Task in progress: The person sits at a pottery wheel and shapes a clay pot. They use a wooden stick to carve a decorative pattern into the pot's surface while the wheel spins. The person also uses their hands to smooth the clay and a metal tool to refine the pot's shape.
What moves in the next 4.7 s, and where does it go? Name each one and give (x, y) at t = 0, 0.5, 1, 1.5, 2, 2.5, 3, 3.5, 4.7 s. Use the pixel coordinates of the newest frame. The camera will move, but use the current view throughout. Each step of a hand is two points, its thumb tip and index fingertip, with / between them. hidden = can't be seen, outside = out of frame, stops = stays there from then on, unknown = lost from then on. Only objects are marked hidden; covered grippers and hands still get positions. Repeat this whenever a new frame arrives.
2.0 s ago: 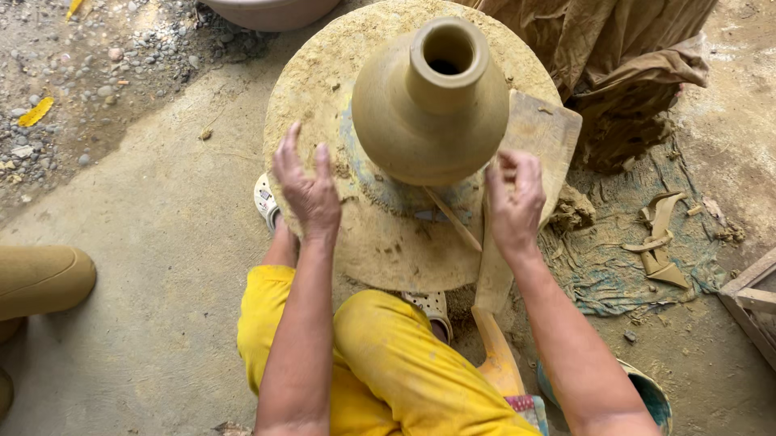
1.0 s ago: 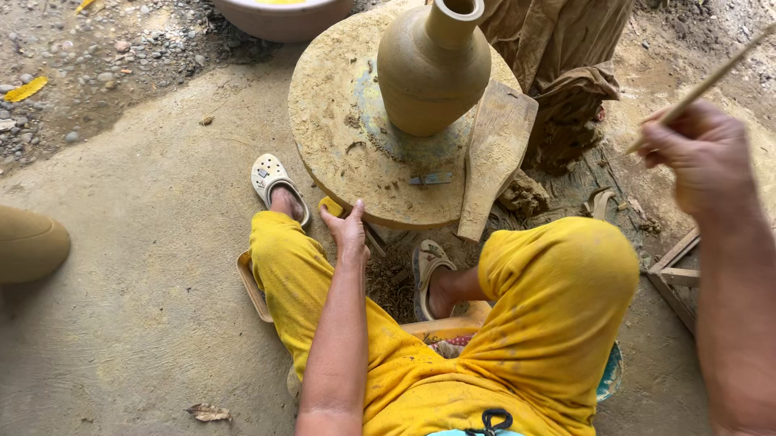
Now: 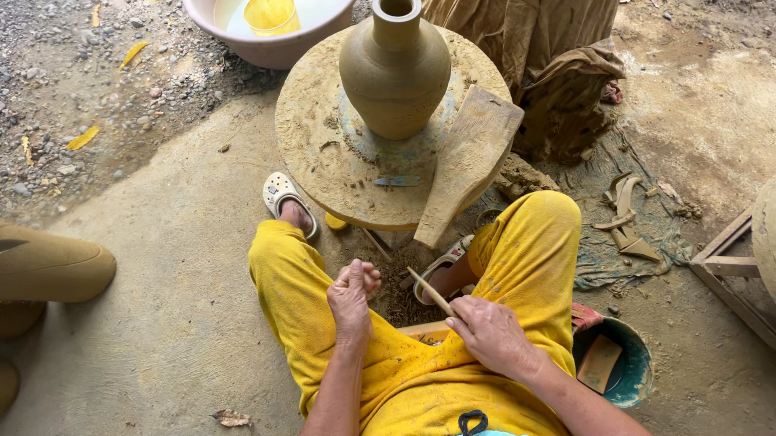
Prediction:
pointed wooden stick: (436, 297) (431, 304) (444, 305) (483, 296) (496, 281) (487, 284) (485, 288) (466, 257) (437, 214)
left hand: (360, 260)/(371, 266) (400, 274)/(413, 283) (374, 264)/(385, 277) (380, 270)/(381, 265) (440, 288)/(445, 287) (428, 282)/(432, 290) (438, 286)/(435, 301) (193, 311)/(209, 308) (326, 328)/(312, 318)
right hand: (449, 317)/(458, 316) (446, 324)/(452, 316) (457, 322)/(460, 314) (466, 303)/(464, 294) (479, 289)/(471, 279) (474, 295)/(464, 282) (473, 296)/(466, 288) (469, 271)/(464, 265) (457, 232)/(461, 233)

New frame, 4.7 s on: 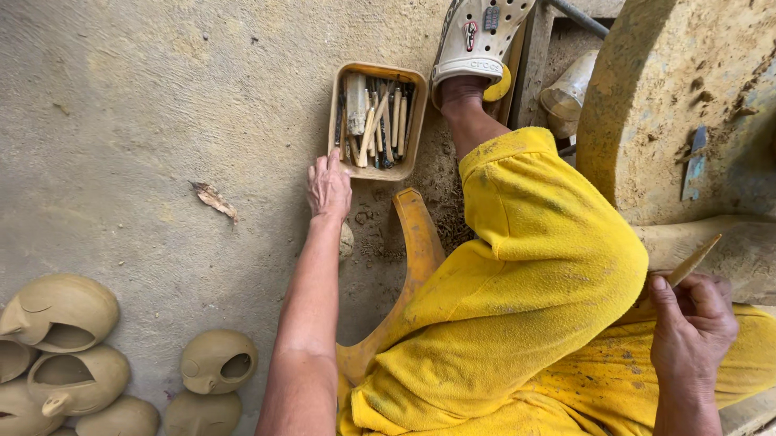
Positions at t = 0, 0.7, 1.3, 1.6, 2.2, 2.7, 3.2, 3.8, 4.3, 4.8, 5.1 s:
pointed wooden stick: (689, 264) (686, 267) (685, 261) (691, 262) (685, 267) (688, 269) (689, 266) (682, 265) (681, 267) (681, 272) (668, 272)
metal-tipped carving tool: (366, 137) (366, 137) (288, 181) (368, 178) (367, 147) hidden hidden hidden hidden hidden hidden
grey rectangular block: (355, 103) (355, 103) (355, 103) (355, 103) (339, 135) (385, 181) (378, 152) (365, 154) (372, 158) stops
left hand: (342, 171)/(334, 147) (381, 184)/(368, 165) (309, 212)/(318, 206) (370, 208)/(380, 204) (375, 166)/(365, 145) (409, 215)/(402, 194) (411, 190)/(395, 167) (396, 183)/(371, 161) (382, 187)/(369, 171) (392, 190)/(359, 162) (382, 192)/(350, 162)
right hand: (652, 281)/(656, 287) (654, 285)/(655, 285) (655, 279)/(657, 279) (657, 281)/(659, 282) (649, 284)/(656, 286) (652, 283)/(657, 288) (655, 285)/(659, 288) (650, 286)/(653, 287) (645, 281)/(650, 283) (645, 290)/(652, 289) (638, 288)/(646, 283)

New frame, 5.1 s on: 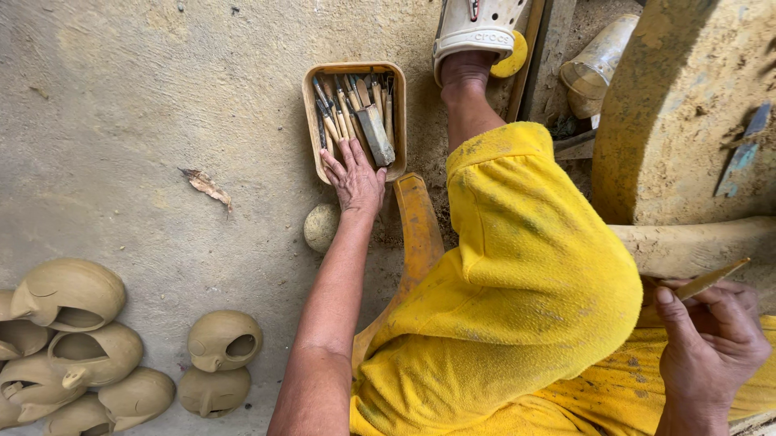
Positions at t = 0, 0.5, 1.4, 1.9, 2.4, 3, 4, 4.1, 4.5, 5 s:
pointed wooden stick: (703, 283) (699, 310) outside outside outside (730, 14) (670, 78) (669, 79) (708, 166) (652, 332)
round pottery wheel: (703, 131) (703, 131) (703, 131) (703, 131) (703, 131) outside outside outside outside outside
wooden paddle: (703, 248) (703, 248) (703, 248) (703, 248) (703, 248) (703, 248) (703, 248) (703, 248) (703, 248) outside
small blue metal blade: (743, 150) (743, 150) (743, 150) (743, 150) (743, 150) (734, 166) (740, 216) (743, 217) outside outside
left hand: (385, 170)/(349, 135) (369, 127)/(364, 133) outside outside outside (694, 119)/outside (651, 135)/(674, 79) (648, 133)/(670, 83) (727, 203)/(715, 151) (673, 363)/(648, 314)
right hand: (665, 298)/(675, 293) (662, 321)/(674, 320) outside outside outside outside outside outside outside outside

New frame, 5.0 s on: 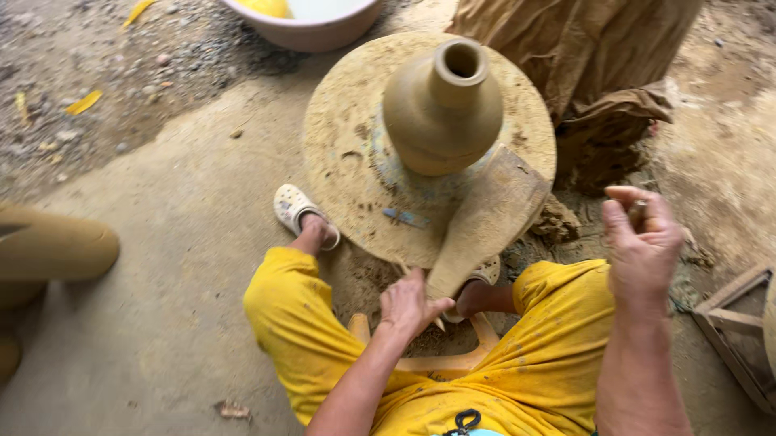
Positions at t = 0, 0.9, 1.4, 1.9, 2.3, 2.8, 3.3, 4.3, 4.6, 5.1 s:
pointed wooden stick: (422, 297) (252, 363) (197, 337) hidden hidden hidden hidden hidden hidden hidden
wooden paddle: (487, 220) (205, 309) (243, 268) stops
wire loop tool with wooden handle: (638, 208) hidden hidden (549, 130) (548, 112) (541, 120) stops
small blue metal blade: (406, 218) (406, 218) (406, 218) (406, 218) (403, 216) (412, 219) (418, 222) (431, 220) (437, 219) (458, 214)
left hand: (448, 304)/(417, 290) (245, 342)/(255, 334) (218, 332)/(222, 320) (346, 216)/(315, 168) (347, 230)/(320, 175) (357, 236)/(325, 184) (363, 245)/(328, 195) (379, 250)/(336, 205) (379, 250)/(343, 213) (397, 264)/(365, 226)
right hand: (606, 204)/(610, 197) (605, 208)/(610, 192) (601, 185)/(608, 157) (515, 116)/(507, 101) (506, 103)/(499, 96) (500, 110)/(493, 101) stops

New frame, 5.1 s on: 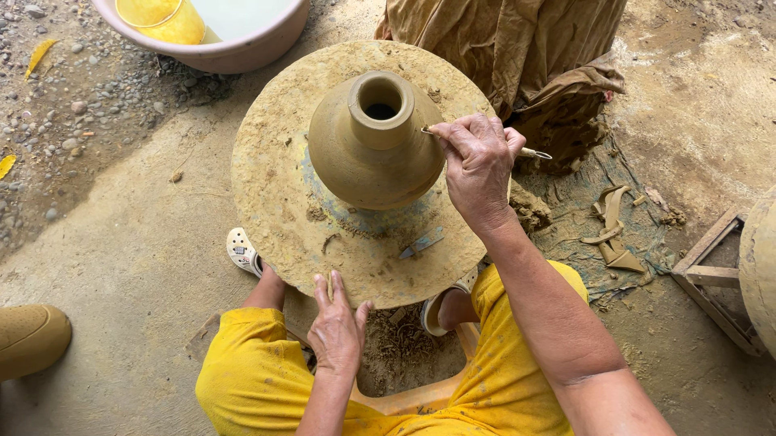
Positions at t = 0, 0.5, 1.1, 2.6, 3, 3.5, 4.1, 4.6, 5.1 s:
pointed wooden stick: hidden (369, 305) (326, 291) (325, 302) (347, 309) (353, 311) (406, 335) stops
small blue metal blade: (422, 243) (444, 226) hidden hidden hidden hidden (301, 121) (288, 148) (285, 183)
left hand: (370, 301)/(329, 268) (403, 320)/(371, 285) (360, 299)/(335, 283) (357, 311)/(337, 310) (380, 323)/(361, 316) (386, 323)/(361, 322) (436, 361)/(419, 345) stops

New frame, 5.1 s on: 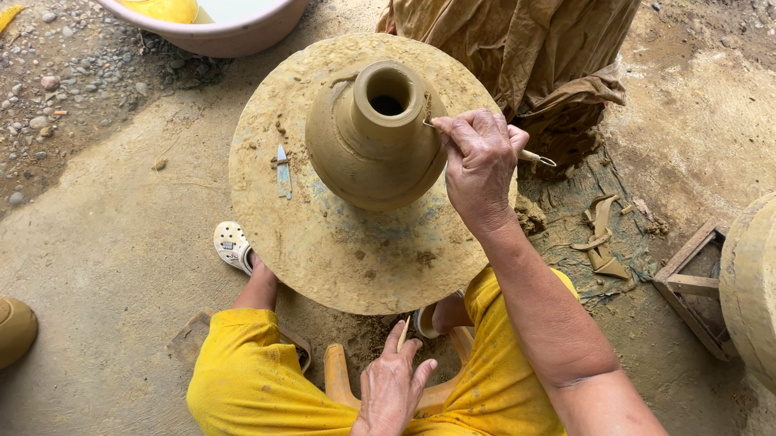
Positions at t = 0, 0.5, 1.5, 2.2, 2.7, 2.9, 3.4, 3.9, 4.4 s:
pointed wooden stick: (403, 337) (392, 332) (330, 303) (320, 300) (376, 317) (337, 303) (375, 308) (399, 319) (353, 322)
wire loop tool with wooden handle: (491, 144) (490, 145) (492, 148) (496, 149) (499, 150) (502, 151) (503, 152) (503, 153) (473, 188)
small blue metal blade: (284, 172) (292, 206) (345, 253) (392, 256) (423, 244) (434, 237) (451, 218) (456, 182) (462, 135)
left hand: (434, 365)/(416, 343) (425, 352)/(403, 335) (369, 314)/(343, 304) (362, 309)/(337, 301) (412, 334)/(386, 326) (373, 317)/(353, 310) (409, 328)/(383, 324) (433, 346)/(414, 333) (398, 323)/(387, 301)
right hand: (441, 130)/(435, 122) (441, 133)/(434, 124) (445, 137)/(438, 127) (447, 134)/(443, 127) (449, 133)/(445, 127) (451, 134)/(447, 128) (453, 135)/(448, 129) (454, 137)/(450, 130) (425, 206)/(415, 211)

